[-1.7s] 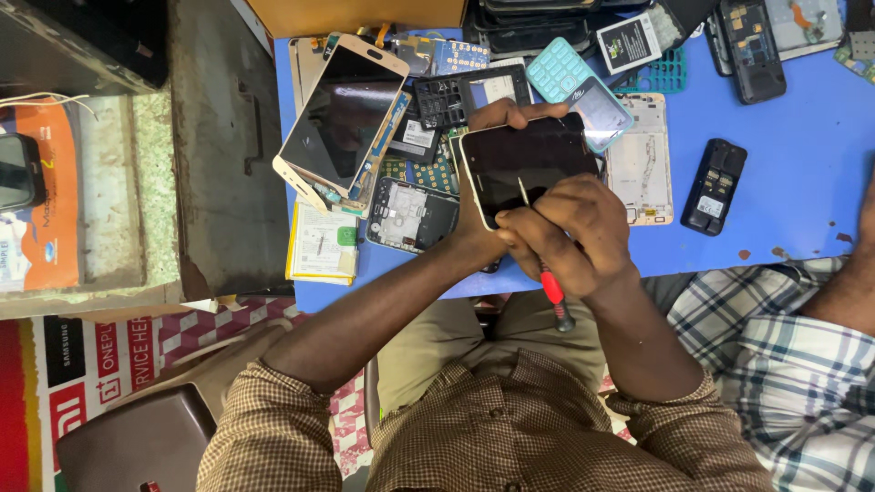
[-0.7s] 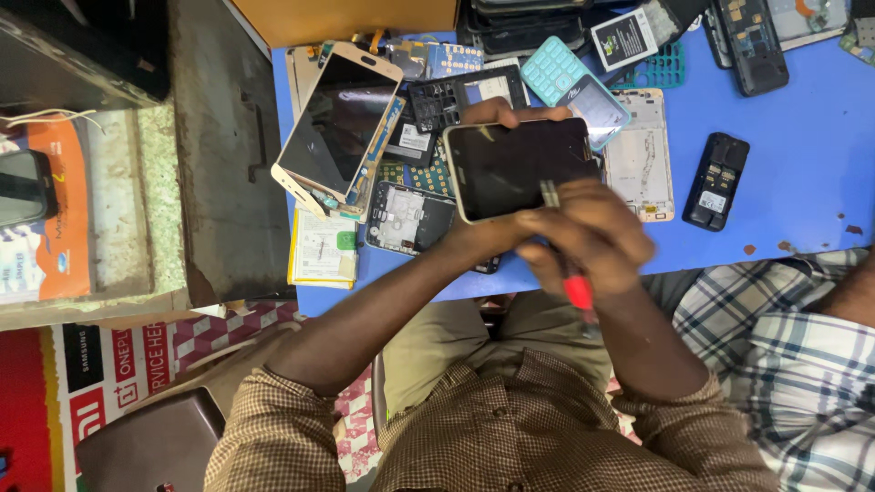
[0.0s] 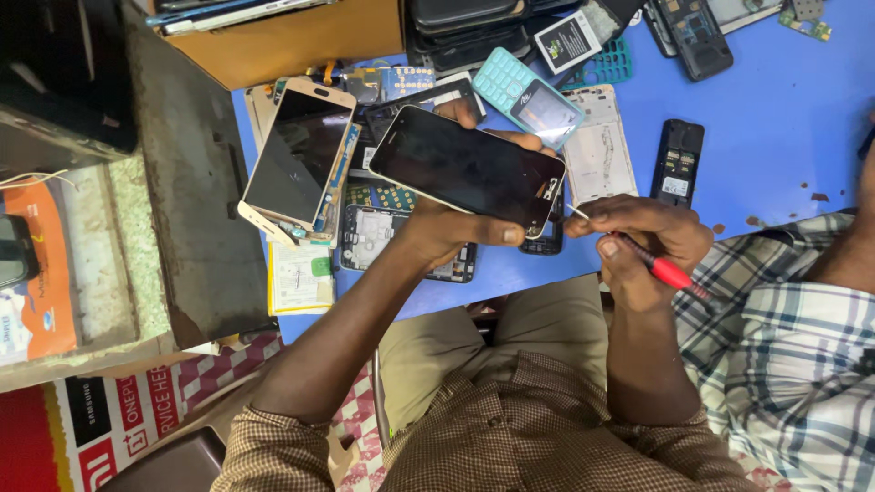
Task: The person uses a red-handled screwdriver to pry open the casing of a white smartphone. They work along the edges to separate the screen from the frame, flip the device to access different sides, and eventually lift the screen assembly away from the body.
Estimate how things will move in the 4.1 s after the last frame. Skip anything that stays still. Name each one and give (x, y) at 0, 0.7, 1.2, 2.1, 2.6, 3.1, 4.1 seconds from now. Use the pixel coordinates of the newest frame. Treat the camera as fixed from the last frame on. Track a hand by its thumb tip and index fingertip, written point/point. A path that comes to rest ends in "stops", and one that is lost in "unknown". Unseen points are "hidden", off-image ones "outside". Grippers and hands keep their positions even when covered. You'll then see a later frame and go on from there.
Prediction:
white-framed smartphone with black screen: (468, 171) (477, 181) (478, 185) (489, 198) (501, 177) (481, 146) (487, 153)
red-handled screwdriver: (656, 265) (635, 266) (641, 260) (641, 244) (639, 261) (646, 287) (636, 287)
left hand: (517, 239)/(523, 145) (538, 252)/(501, 155) (537, 251)/(492, 150) (533, 280)/(525, 155) (519, 263)/(529, 106) (439, 218)/(544, 138) (456, 239)/(547, 152)
right hand: (604, 236)/(597, 218) (589, 219)/(597, 212) (589, 212)/(601, 210) (582, 232)/(599, 188) (571, 242)/(603, 216) (588, 259)/(588, 234) (567, 261)/(564, 249)

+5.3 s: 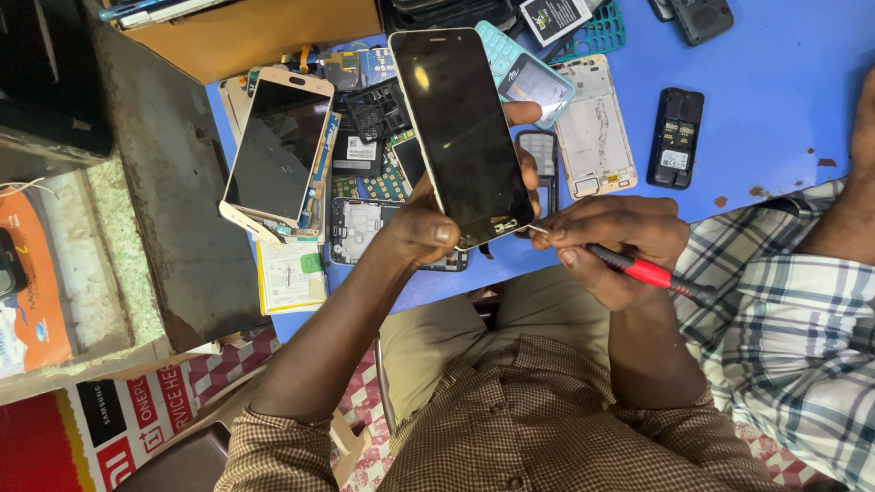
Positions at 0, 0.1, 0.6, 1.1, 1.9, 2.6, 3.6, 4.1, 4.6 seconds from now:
white-framed smartphone with black screen: (461, 137) (461, 138) (455, 142) (445, 152) (446, 142) (443, 146) (459, 154) (460, 156) (484, 172)
red-handled screwdriver: (636, 268) (635, 270) (632, 271) (630, 270) (599, 271) (600, 269) (612, 258) (603, 263) (597, 252)
left hand: (454, 235)/(522, 117) (456, 234)/(520, 119) (450, 246)/(518, 118) (468, 266)/(514, 135) (432, 111)/(495, 155) (434, 115)/(495, 164) (385, 120)/(513, 162) (399, 118)/(510, 153) (432, 130)/(523, 145)
right hand: (563, 240)/(558, 229) (564, 238)/(560, 229) (562, 230)/(565, 225) (564, 226)/(566, 218) (542, 208)/(544, 204) (540, 216)/(542, 213) (544, 219)/(549, 211) (535, 211)/(545, 206) (536, 196)/(544, 193)

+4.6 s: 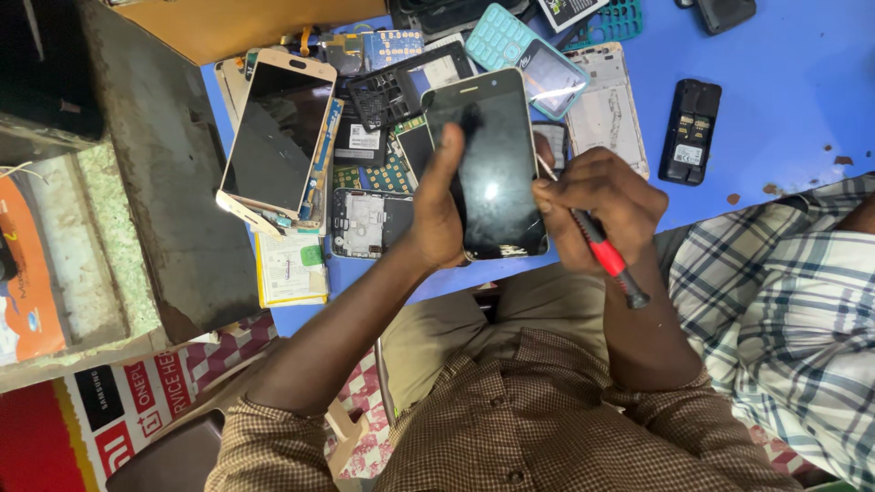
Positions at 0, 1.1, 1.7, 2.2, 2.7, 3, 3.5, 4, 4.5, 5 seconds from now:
white-framed smartphone with black screen: (487, 165) (480, 161) (465, 149) (456, 146) (467, 153) (471, 155) (459, 149) stops
red-handled screwdriver: (602, 247) (647, 245) (629, 235) (618, 217) (640, 189) (641, 183) (608, 215) (604, 218) (611, 217) (611, 218)
left hand: (434, 121)/(527, 138) (408, 122)/(530, 151) (387, 114)/(510, 139) (380, 113)/(493, 108) (397, 113)/(511, 128) (408, 110)/(504, 122) (405, 107)/(499, 121) (404, 106)/(492, 111) (408, 104)/(508, 127) (412, 102)/(507, 125)
right hand: (540, 190)/(548, 187) (568, 217)/(567, 206) (557, 202)/(557, 191) (544, 180)/(541, 175) (559, 186)/(552, 183) (562, 185)/(554, 182) (543, 180)/(535, 177) (548, 177)/(541, 164) (546, 178)/(543, 174) (546, 183)/(543, 178)

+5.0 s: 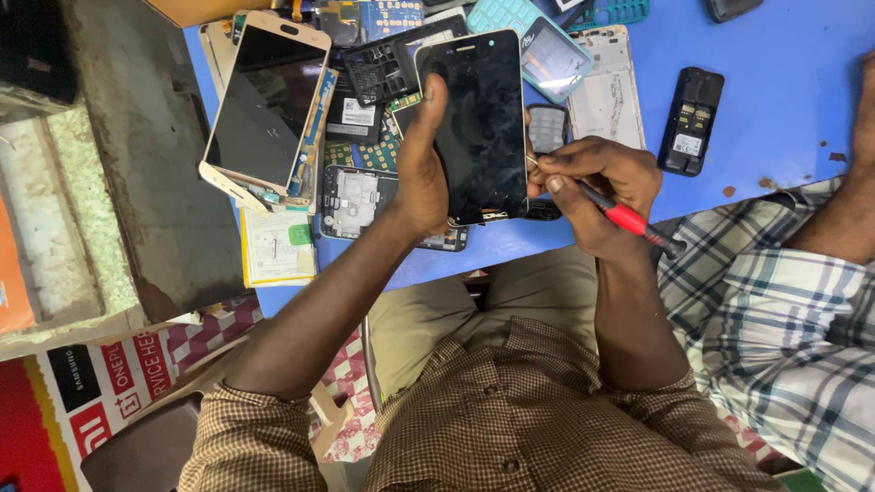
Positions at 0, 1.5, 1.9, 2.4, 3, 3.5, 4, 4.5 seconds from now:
white-framed smartphone with black screen: (473, 128) (478, 126) (495, 139) (439, 64) outside (435, 8) (433, 7) (457, 11)
red-handled screwdriver: (615, 210) (616, 232) (636, 224) (662, 100) outside (644, 1) (634, 8) (634, 3)
left hand: (424, 79)/(517, 110) (432, 72)/(520, 114) (434, 85)/(526, 98) (382, 6)/(486, 30) outside outside outside outside
right hand: (552, 172)/(550, 167) (546, 188)/(545, 180) (574, 168)/(580, 153) (560, 97)/(566, 78) outside (528, 6)/outside (536, 5)/(534, 1) outside

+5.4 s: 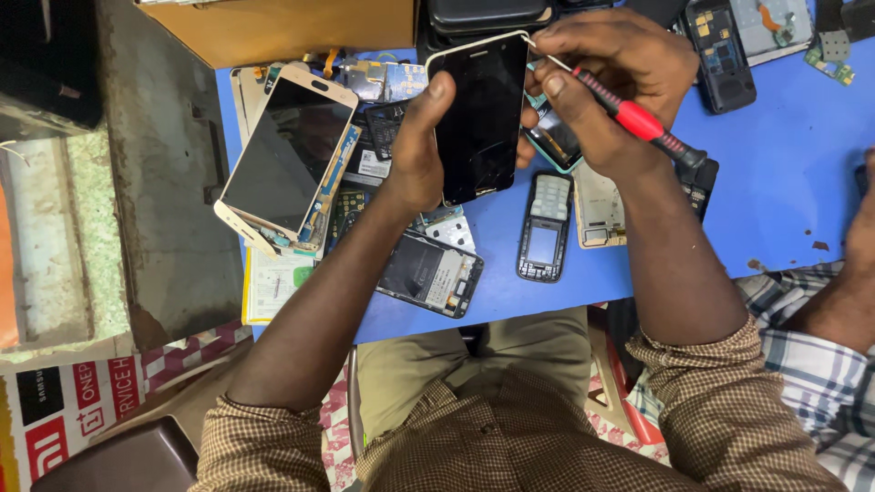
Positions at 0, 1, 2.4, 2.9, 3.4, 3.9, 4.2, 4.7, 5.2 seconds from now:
white-framed smartphone with black screen: (479, 118) (477, 114) (463, 109) (464, 121) (462, 122) (432, 109) (427, 107) (418, 106) (408, 101)
red-handled screwdriver: (628, 112) (644, 97) (580, 156) (569, 132) (585, 138) (603, 146) (593, 150) (567, 159) (556, 149)
left hand: (437, 60)/(519, 71) (398, 40)/(524, 74) (387, 42)/(508, 33) (394, 34)/(522, 58) (382, 30)/(514, 51) (332, 43)/(451, 34) (339, 41)/(438, 34) (361, 39)/(438, 36) (371, 33)/(431, 34)
right hand: (549, 67)/(550, 42) (575, 59)/(566, 46) (509, 124)/(522, 106) (520, 116)/(510, 84) (531, 119)/(522, 98) (561, 150)/(537, 129) (556, 155)/(526, 142) (534, 157)/(510, 146) (519, 144)/(502, 141)

